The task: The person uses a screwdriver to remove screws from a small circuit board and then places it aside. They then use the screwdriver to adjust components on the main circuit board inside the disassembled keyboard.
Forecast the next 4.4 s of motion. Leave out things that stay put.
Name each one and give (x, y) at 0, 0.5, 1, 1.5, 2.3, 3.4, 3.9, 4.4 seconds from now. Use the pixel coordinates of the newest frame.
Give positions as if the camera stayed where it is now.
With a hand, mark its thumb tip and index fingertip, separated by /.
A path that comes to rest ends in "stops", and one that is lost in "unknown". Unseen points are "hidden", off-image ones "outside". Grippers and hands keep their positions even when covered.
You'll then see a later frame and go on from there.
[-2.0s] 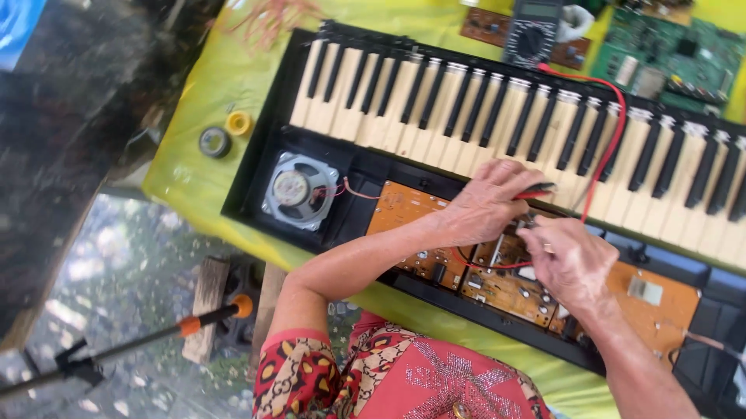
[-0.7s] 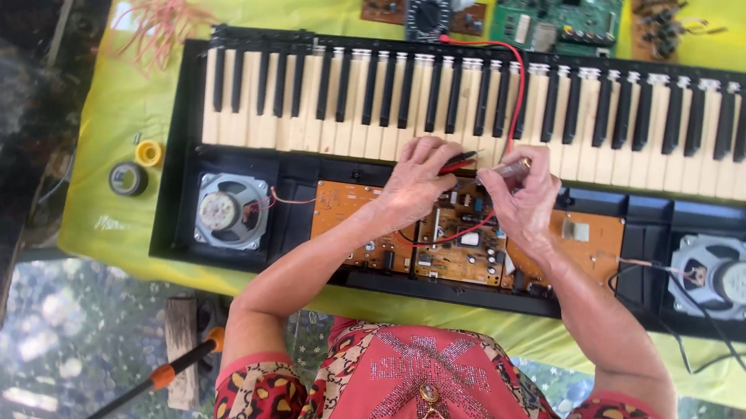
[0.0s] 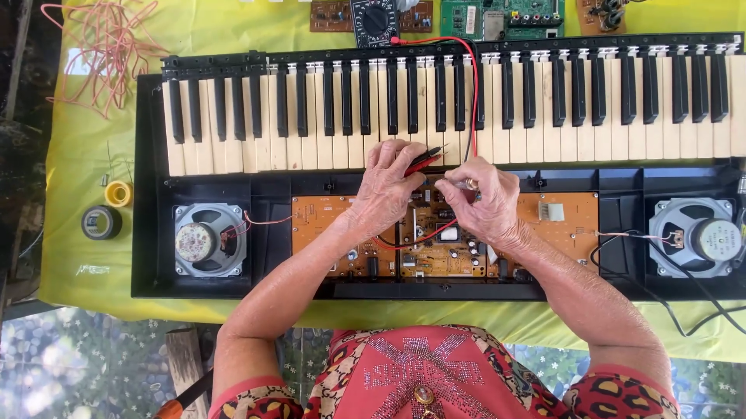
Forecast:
slim screwdriver with clear handle and brass cap: (464, 184) (473, 171) (567, 160) (449, 235) (553, 127) (485, 177) (456, 198) (430, 224)
red and black multimeter probes with leads: (423, 161) (423, 160) (414, 154) (317, 97) (378, 72) (377, 89) stops
left hand: (415, 177)/(416, 180) (413, 176)/(418, 177) (398, 170)/(401, 165) (325, 102)/(331, 89) (380, 86)/(376, 57) (413, 198)/(418, 197) (436, 197)/(424, 199) (437, 196)/(427, 195)
right hand: (442, 180)/(457, 174) (455, 167)/(475, 162) (542, 141)/(559, 130) (443, 253)/(437, 238) (536, 106)/(523, 89) (458, 187)/(461, 179) (433, 202)/(442, 196) (409, 226)/(420, 217)

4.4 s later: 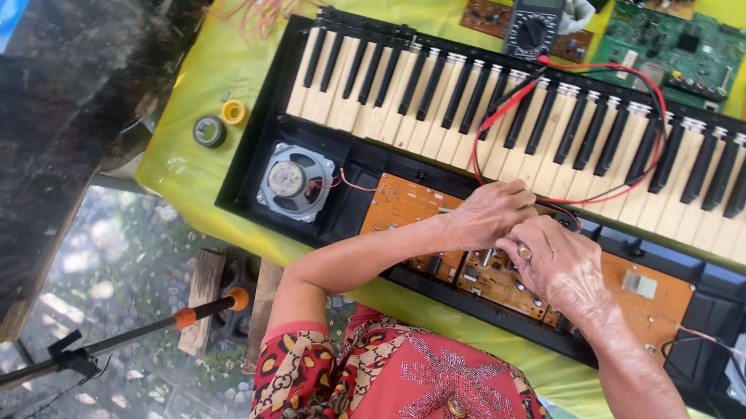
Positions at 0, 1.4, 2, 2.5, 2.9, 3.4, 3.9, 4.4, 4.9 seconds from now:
slim screwdriver with clear handle and brass cap: (523, 249) (613, 245) (603, 251) (596, 248) (576, 236) (577, 238) (582, 239) (583, 239) (571, 245)
left hand: (526, 226)/(516, 221) (530, 232)/(527, 223) stops
right hand: (500, 242)/(516, 239) (595, 240)/(601, 232) (603, 249)/(602, 249) (596, 250)/(594, 249) (590, 234)/(589, 243) (584, 242)/(591, 247) (585, 233)/(589, 245) (587, 235)/(589, 248) (569, 229)/(571, 232)

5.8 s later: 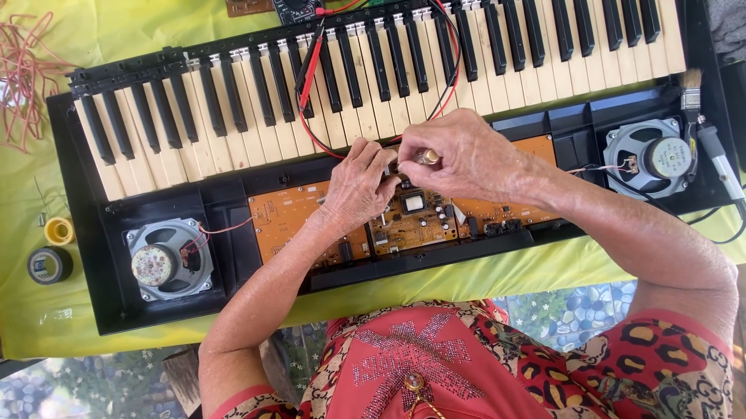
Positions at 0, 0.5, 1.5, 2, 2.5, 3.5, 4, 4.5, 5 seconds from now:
slim screwdriver with clear handle and brass cap: (422, 158) (426, 152) (426, 165) (436, 158) (433, 165) (422, 182) (426, 172) (456, 157) (459, 150)
right hand: (408, 166)/(412, 170) (402, 157)/(412, 166) (404, 161)/(415, 174) (408, 157)/(420, 167) (411, 159)/(419, 173) (406, 165)/(413, 179) (406, 160)/(414, 173) (448, 145)/(450, 159) (457, 135)/(454, 150)

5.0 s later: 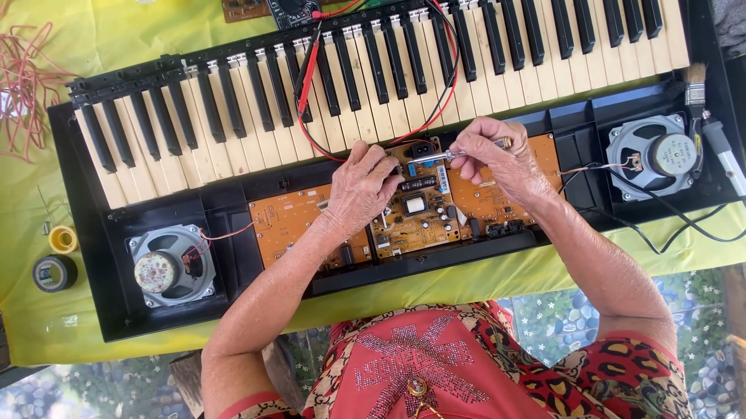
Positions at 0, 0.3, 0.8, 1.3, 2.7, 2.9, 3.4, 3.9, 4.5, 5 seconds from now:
slim screwdriver with clear handle and brass cap: (459, 152) (460, 157) (460, 164) (418, 169) (318, 181) (312, 183) hidden hidden (334, 162) (412, 158)
left hand: (399, 174)/(394, 165) (398, 174)/(394, 166) (399, 174)/(394, 165) (394, 175)/(394, 168) (333, 128)/(351, 130) (294, 105)/(335, 111) (293, 106)/(341, 114) (303, 110)/(343, 115) (309, 111)/(345, 114) (315, 112)/(350, 118)
right hand: (457, 138)/(455, 153) (459, 144)/(457, 157) (441, 176)/(443, 167) (396, 176)/(405, 176) (341, 181)/(334, 168) (342, 186)/(330, 176) (329, 198)/(337, 200) (344, 203)/(335, 192) (344, 177)/(344, 159) (393, 165)/(398, 161)

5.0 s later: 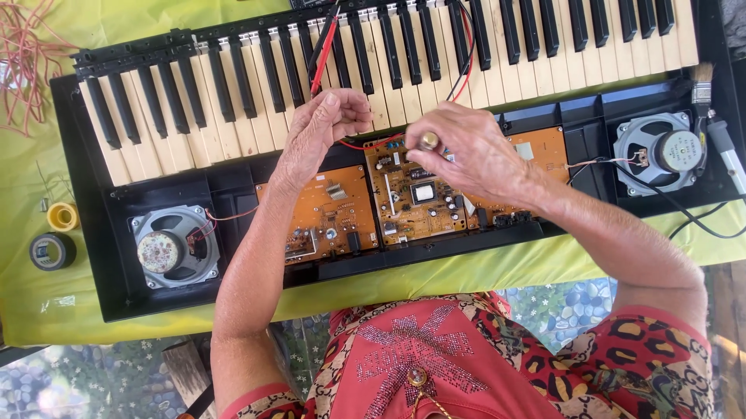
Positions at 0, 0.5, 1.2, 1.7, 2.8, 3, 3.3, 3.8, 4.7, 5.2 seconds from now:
slim screwdriver with clear handle and brass cap: (429, 142) (430, 170) (413, 189) (420, 193) (419, 196) (421, 196) (423, 196) (414, 193) (428, 190) (418, 193)
left hand: (334, 91)/(367, 99) (355, 102)/(374, 102) (383, 176)/(385, 157) (382, 167)/(383, 159) (390, 160)/(389, 159) (390, 159)/(389, 158) (389, 159)/(389, 158) (391, 157)/(395, 157) stops
right hand: (409, 148)/(414, 145) (416, 174)/(416, 170) (405, 203)/(414, 190) (416, 200)/(421, 192) (418, 207)/(416, 194) (420, 205)/(418, 195) (422, 202)/(419, 192) (416, 201)/(411, 192) (428, 194)/(424, 187) (421, 192)/(416, 184)

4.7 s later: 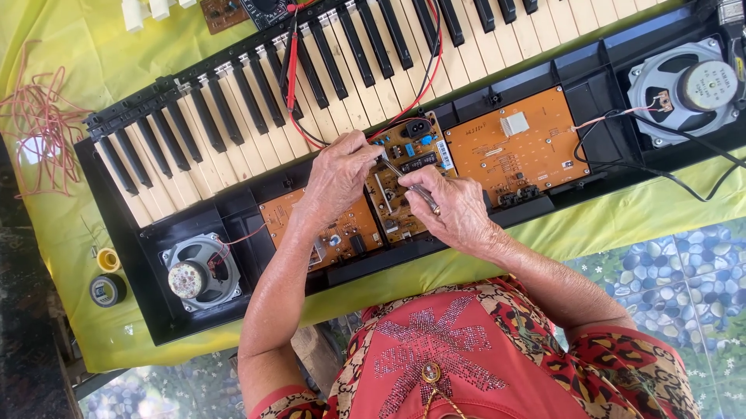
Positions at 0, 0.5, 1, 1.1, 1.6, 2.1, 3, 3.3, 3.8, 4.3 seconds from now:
slim screwdriver with clear handle and brass cap: (413, 186) (406, 190) (412, 186) (420, 186) (426, 189) (415, 191) (395, 184) stops
left hand: (371, 156)/(381, 156) (372, 157)/(381, 157) (372, 156)/(380, 155) (373, 157)/(381, 154) (369, 152)/(381, 153) (369, 156)/(375, 158) (371, 156)/(372, 162) (371, 155)/(372, 161) (372, 157)/(370, 163) (371, 159)/(368, 167)
right hand: (413, 189)/(408, 183) (409, 188)/(402, 181) (414, 187)/(406, 180) (422, 190)/(414, 184) (422, 195)/(414, 189) (415, 198)/(407, 188) (407, 210)/(416, 205) (406, 209)/(412, 200) (417, 207)/(411, 199) (417, 205)/(411, 193)

